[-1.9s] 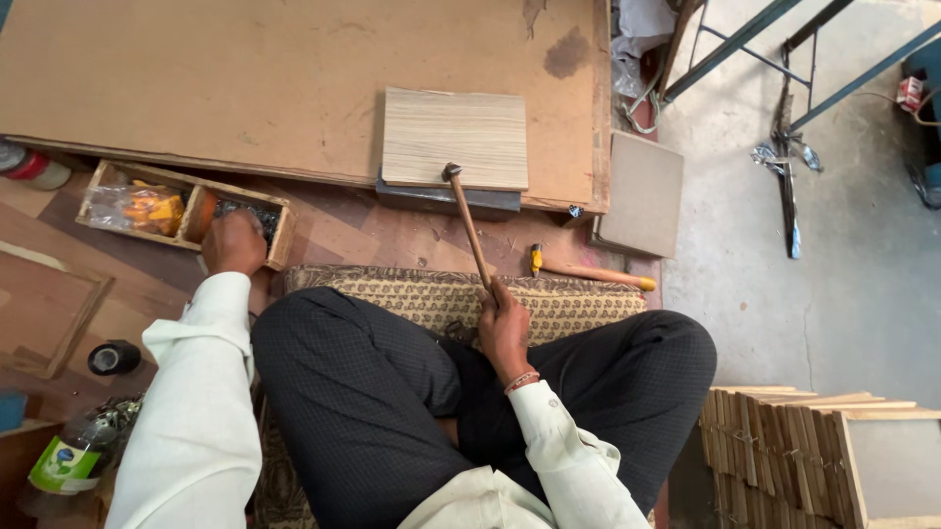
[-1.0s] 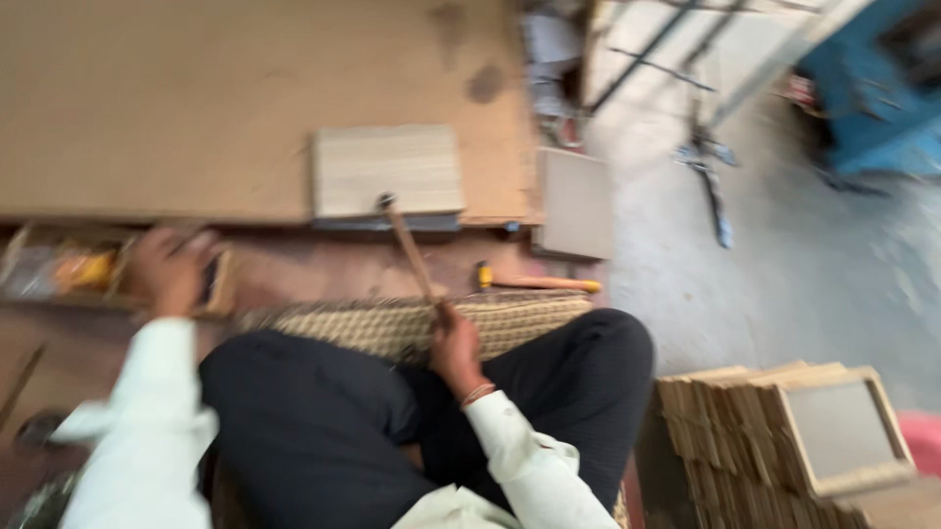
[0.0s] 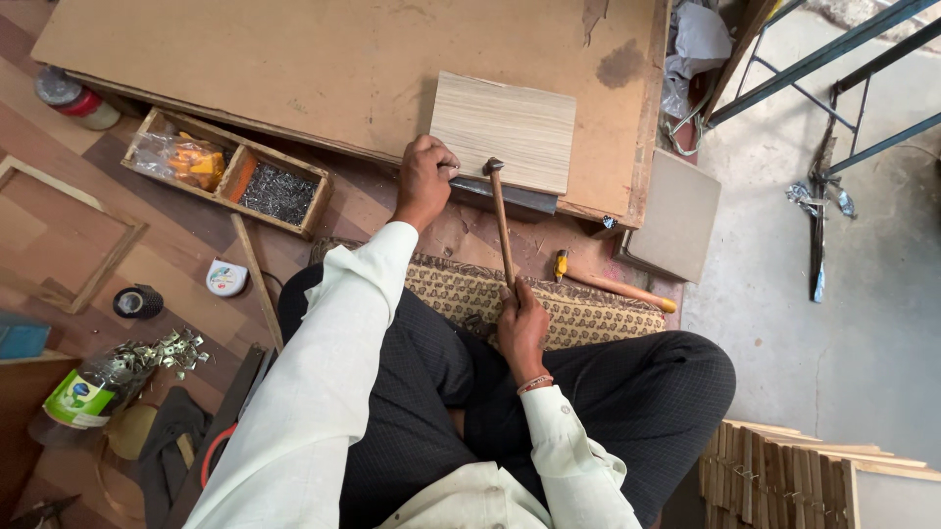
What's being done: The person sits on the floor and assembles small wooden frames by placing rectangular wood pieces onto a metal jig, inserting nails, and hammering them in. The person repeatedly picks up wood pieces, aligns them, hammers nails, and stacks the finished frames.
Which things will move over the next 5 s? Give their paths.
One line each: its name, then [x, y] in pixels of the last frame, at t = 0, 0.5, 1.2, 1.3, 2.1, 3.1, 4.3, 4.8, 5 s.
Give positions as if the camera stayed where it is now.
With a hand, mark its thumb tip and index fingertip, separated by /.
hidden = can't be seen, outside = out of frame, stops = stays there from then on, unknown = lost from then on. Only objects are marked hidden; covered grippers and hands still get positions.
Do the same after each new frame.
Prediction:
light wood-grain backed frame: [503, 132] [503, 132] [503, 132] [503, 132] [503, 132] [509, 160] [513, 140] [498, 132] [491, 125]
small wooden-handled hammer: [503, 231] [485, 219] [494, 220] [492, 214] [494, 213] [593, 224] stops
left hand: [453, 171]/[453, 167] [451, 166]/[455, 158] [440, 154]/[426, 141] [441, 152]/[429, 144] [437, 151]/[433, 148] [462, 195]/[465, 193] [441, 141]/[432, 141] [426, 160]/[421, 158] [421, 156]/[417, 154]
right hand: [507, 288]/[517, 276] [501, 283]/[509, 263] [509, 280]/[514, 269] [510, 280]/[515, 265] [518, 283]/[520, 257] [538, 263]/[553, 251] [560, 210]/[570, 199] [553, 198]/[556, 188] [548, 187]/[552, 179]

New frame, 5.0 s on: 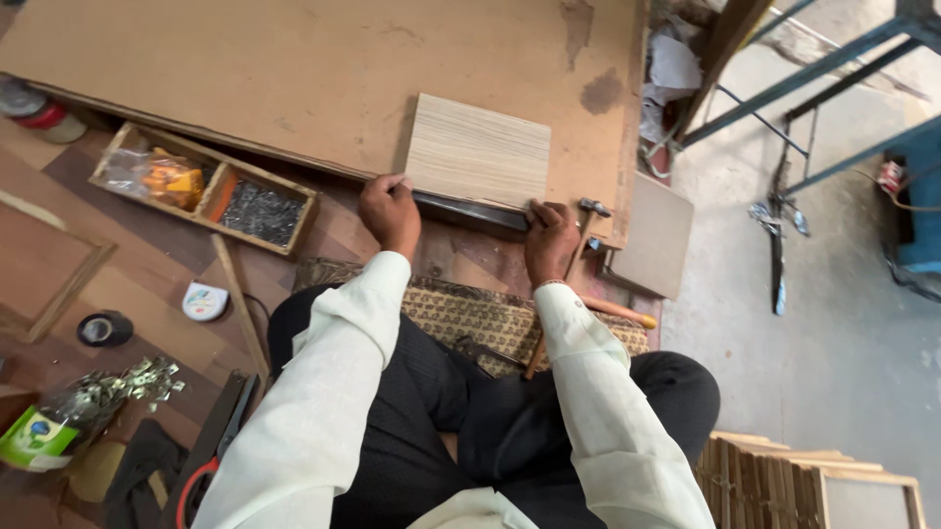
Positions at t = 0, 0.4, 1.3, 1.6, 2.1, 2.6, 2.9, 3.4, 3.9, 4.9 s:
small wooden-handled hammer: [578, 250] [578, 250] [578, 250] [578, 250] [578, 250] [578, 250] [578, 250] [578, 250] [576, 261] [549, 268]
left hand: [407, 180]/[403, 178] [408, 181]/[405, 182] [273, 191]/[275, 192] [272, 224]/[281, 217] [271, 216]/[280, 214] [272, 204]/[268, 203] [269, 190]/[271, 191] [505, 197]/[507, 198] [499, 202]/[502, 204] [501, 208]/[508, 209]
right hand: [531, 211]/[535, 204] [531, 212]/[533, 203] [511, 240]/[517, 203] [511, 240]/[521, 198] [509, 242]/[521, 200] [505, 239]/[521, 200] [505, 240]/[520, 201] [508, 243]/[521, 201] [548, 262]/[569, 249] [534, 331]/[545, 312]

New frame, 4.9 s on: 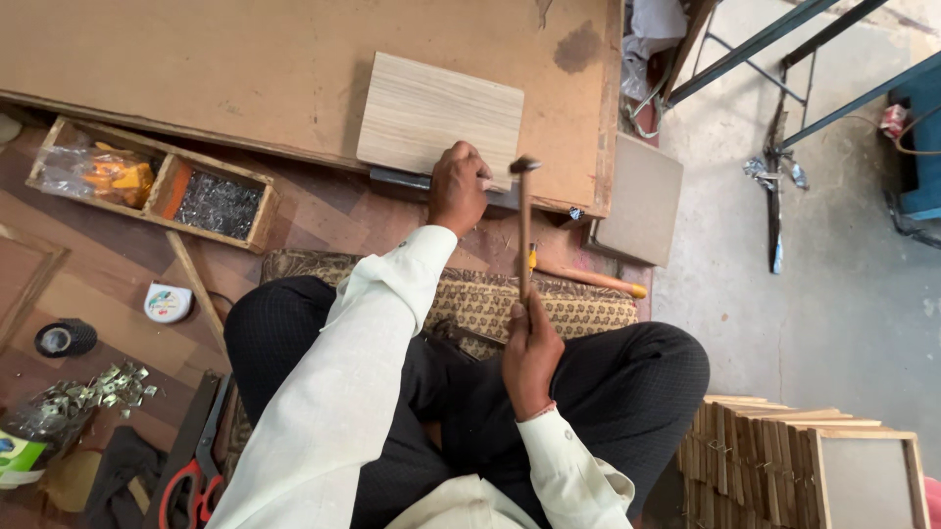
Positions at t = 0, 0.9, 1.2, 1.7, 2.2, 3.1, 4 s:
small wooden-handled hammer: [525, 242] [520, 241] [511, 240] [549, 214] [521, 238] [486, 228] [485, 227]
left hand: [477, 180]/[484, 182] [468, 177]/[474, 174] [470, 177]/[476, 171] [468, 177]/[474, 172] [469, 176]/[477, 170] [383, 171]/[378, 156] [228, 217]/[239, 201]
right hand: [517, 308]/[528, 288] [522, 299]/[530, 281] [526, 292]/[533, 272] [535, 300]/[542, 283] [518, 299]/[520, 292] [492, 287]/[500, 274] [483, 286]/[486, 282]

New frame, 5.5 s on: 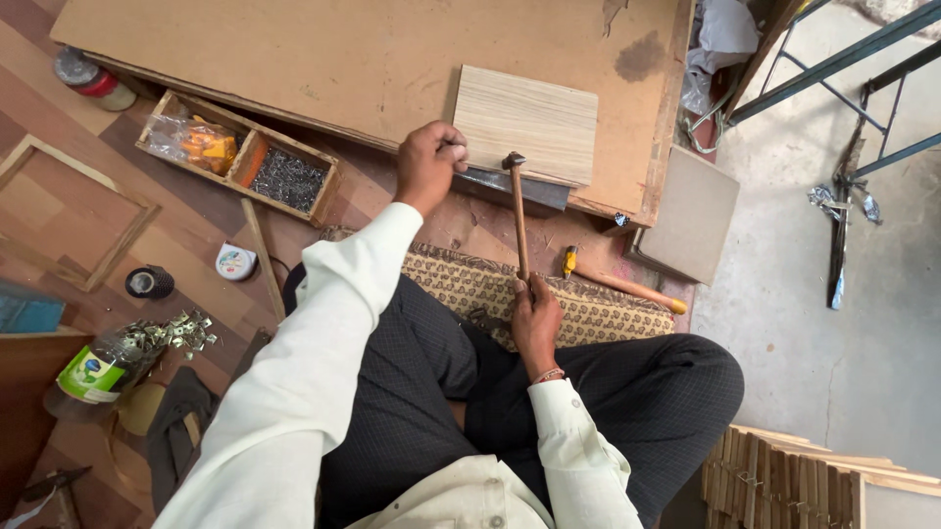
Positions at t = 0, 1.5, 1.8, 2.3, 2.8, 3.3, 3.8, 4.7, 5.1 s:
light wood-grain backed frame: [523, 125] [523, 125] [523, 125] [523, 125] [523, 125] [523, 125] [520, 123] [513, 113] [513, 105]
small wooden-handled hammer: [520, 228] [521, 224] [505, 219] [510, 213] [543, 200] [521, 212] [596, 234] [580, 264] [574, 260]
left hand: [461, 145]/[464, 143] [471, 163]/[475, 159] [475, 162]/[476, 160] [455, 158]/[461, 140] [456, 157]/[461, 140] [455, 160]/[463, 141] [462, 156]/[453, 144] [457, 173]/[482, 157] [481, 181]/[491, 142]
right hand: [520, 281]/[525, 274] [523, 283]/[530, 273] [521, 277]/[528, 257] [524, 268]/[534, 248] [534, 275]/[542, 254] [537, 271]/[542, 261] [585, 274]/[574, 274] [565, 303]/[554, 295] [555, 299]/[546, 295]

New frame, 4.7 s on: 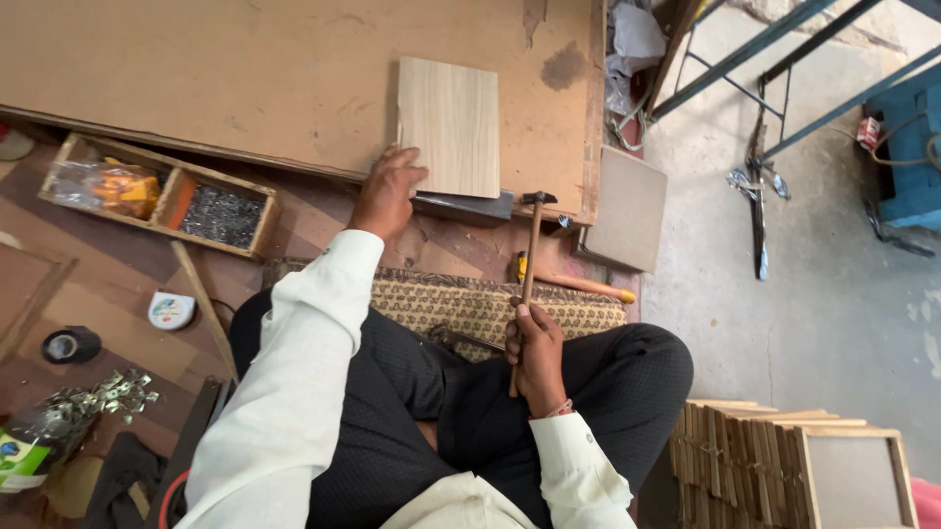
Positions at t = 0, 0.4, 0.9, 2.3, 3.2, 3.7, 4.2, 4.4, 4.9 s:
small wooden-handled hammer: [531, 267] [525, 265] [525, 268] [526, 264] [524, 267] [524, 265] [480, 230] [485, 225] [485, 208]
left hand: [401, 191]/[424, 173] [425, 197]/[430, 158] [444, 194]/[455, 167] [234, 189]/[236, 195] [434, 168]/[437, 168] [435, 174]/[436, 170] [433, 171]/[437, 168] [437, 173]/[439, 173] [418, 163]/[428, 150]
right hand: [522, 308]/[510, 300] [512, 305]/[502, 301] [511, 306]/[502, 307] [508, 302]/[505, 306] [504, 308]/[501, 307] [511, 317]/[497, 314] [497, 296]/[502, 277] [498, 299]/[503, 279] [507, 283]/[508, 265]

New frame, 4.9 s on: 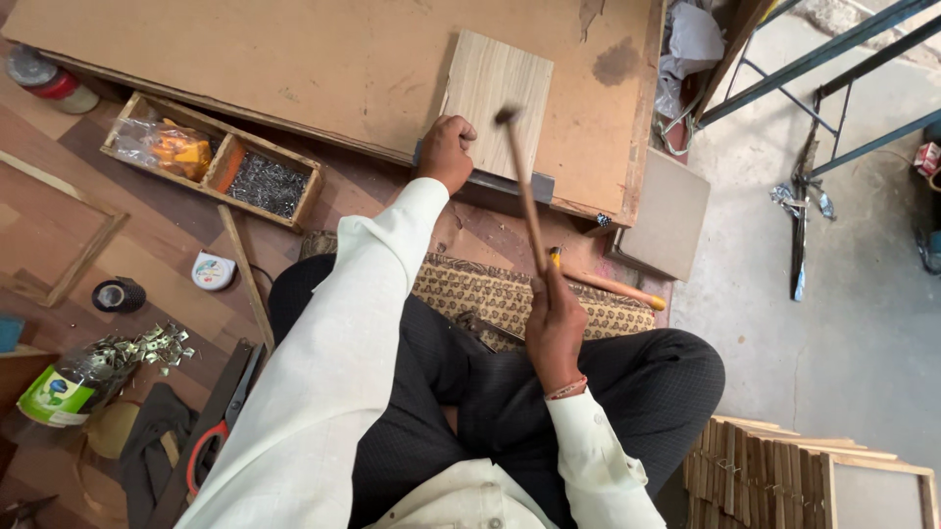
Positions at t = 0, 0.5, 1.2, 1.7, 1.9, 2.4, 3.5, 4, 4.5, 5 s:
light wood-grain backed frame: [497, 104] [497, 104] [497, 104] [495, 101] [514, 121] [511, 188] [477, 125] stops
small wooden-handled hammer: [526, 200] [529, 203] [532, 203] [544, 234] [565, 233] [578, 247] stops
dark metal pincers: [491, 328] [491, 328] [491, 328] [491, 328] [491, 328] hidden [486, 325] [471, 316] [474, 318] [470, 328]
left hand: [459, 151]/[470, 138] [466, 148]/[475, 137] [463, 150]/[473, 138] [453, 144]/[436, 135] [468, 159]/[469, 155] [501, 230]/[498, 236] [476, 214]/[468, 189] [186, 364]/[181, 349] [205, 345]/[202, 329] [307, 315]/[304, 308]
right hand: [539, 277]/[542, 260] [545, 277]/[551, 261] [543, 283]/[551, 264] [536, 284]/[524, 278] [547, 274]/[537, 273] [530, 256]/[517, 251] [506, 310]/[507, 294] [471, 328]/[472, 313] [473, 321]/[471, 313] [454, 321]/[448, 308]

